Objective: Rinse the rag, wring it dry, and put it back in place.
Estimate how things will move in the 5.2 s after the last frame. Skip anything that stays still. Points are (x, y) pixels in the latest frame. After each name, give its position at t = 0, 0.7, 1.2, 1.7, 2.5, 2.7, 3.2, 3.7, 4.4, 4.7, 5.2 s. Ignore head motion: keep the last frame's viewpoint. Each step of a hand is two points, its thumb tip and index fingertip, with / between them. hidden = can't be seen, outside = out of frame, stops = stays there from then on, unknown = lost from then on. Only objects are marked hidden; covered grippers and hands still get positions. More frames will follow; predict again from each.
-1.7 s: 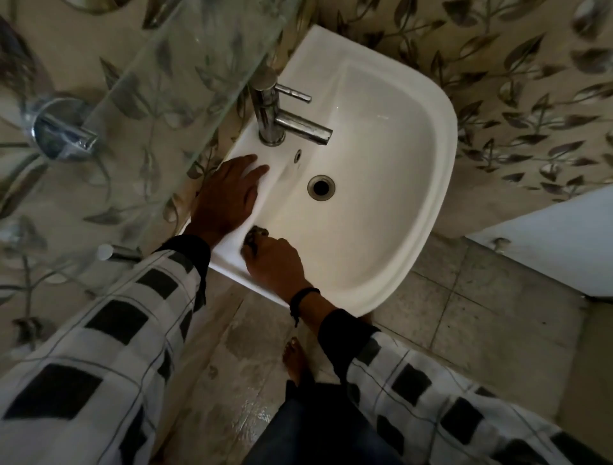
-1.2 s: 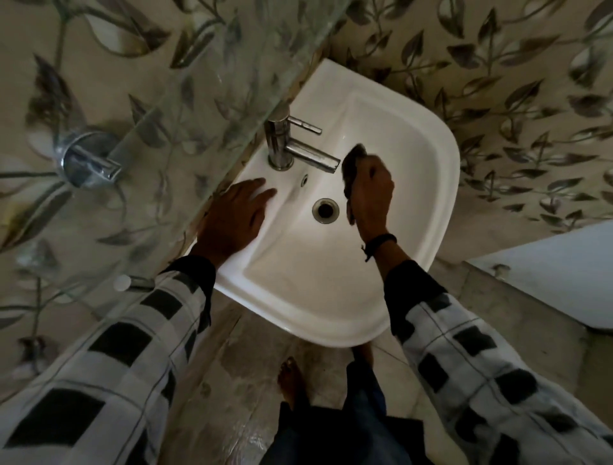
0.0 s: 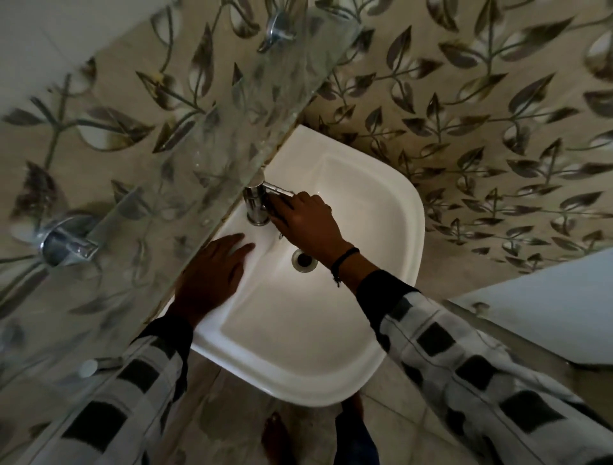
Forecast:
dark checkered rag: (272, 204) (286, 203) (282, 200) (268, 184) (263, 182) (279, 198) (272, 180) (297, 203) (325, 225) (316, 224) (279, 319)
left hand: (238, 261)/(248, 244) (237, 262)/(249, 243) (240, 245)/(230, 225) (261, 243)/(247, 215) (237, 268)/(229, 235) (239, 264)/(230, 229) (262, 232)/(241, 185) (265, 222)/(240, 184) (263, 243)/(225, 203) (253, 269)/(229, 228) (268, 325)/(248, 273)
right hand: (274, 214)/(275, 197) (261, 166)/(256, 185) (257, 169)/(252, 187) (236, 175)/(235, 172) (268, 214)/(276, 218) (291, 225)/(293, 231) (273, 183)/(274, 175) (275, 202)/(292, 207) (310, 198)/(313, 201) (318, 217)/(307, 215) (286, 294)/(256, 284)

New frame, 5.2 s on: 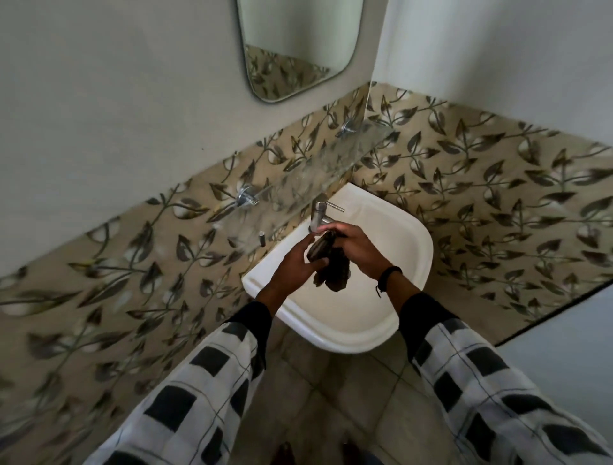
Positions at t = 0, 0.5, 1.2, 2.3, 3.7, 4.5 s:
dark checkered rag: (331, 261) (321, 271) (335, 256) (342, 223) (315, 177) (281, 185)
left hand: (326, 261)/(318, 235) (320, 258)/(327, 261) (319, 261)/(302, 220) (316, 200)/(312, 198) (296, 191)/(278, 157) (251, 186)/(257, 170)
right hand: (338, 246)/(323, 237) (333, 262)/(325, 241) (348, 223)/(345, 219) (351, 179)/(346, 187) (314, 153)/(313, 123) (302, 168)/(297, 155)

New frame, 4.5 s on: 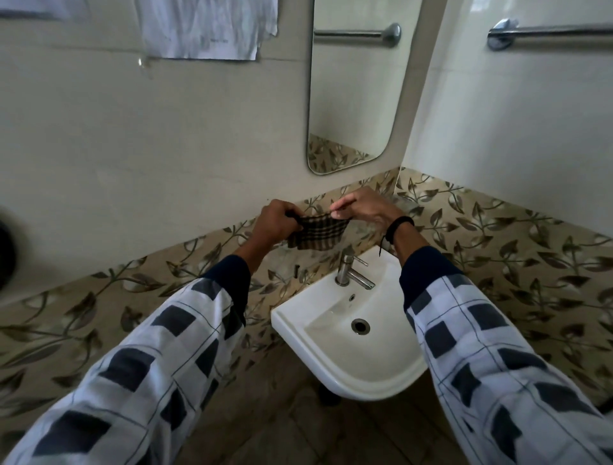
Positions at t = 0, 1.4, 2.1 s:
dark checkered rag: (318, 231) (299, 216) (301, 249)
left hand: (297, 228)/(303, 218) (277, 223)/(282, 216) (275, 260)/(281, 255)
right hand: (336, 220)/(333, 212) (323, 219)/(317, 210) (328, 253)/(311, 247)

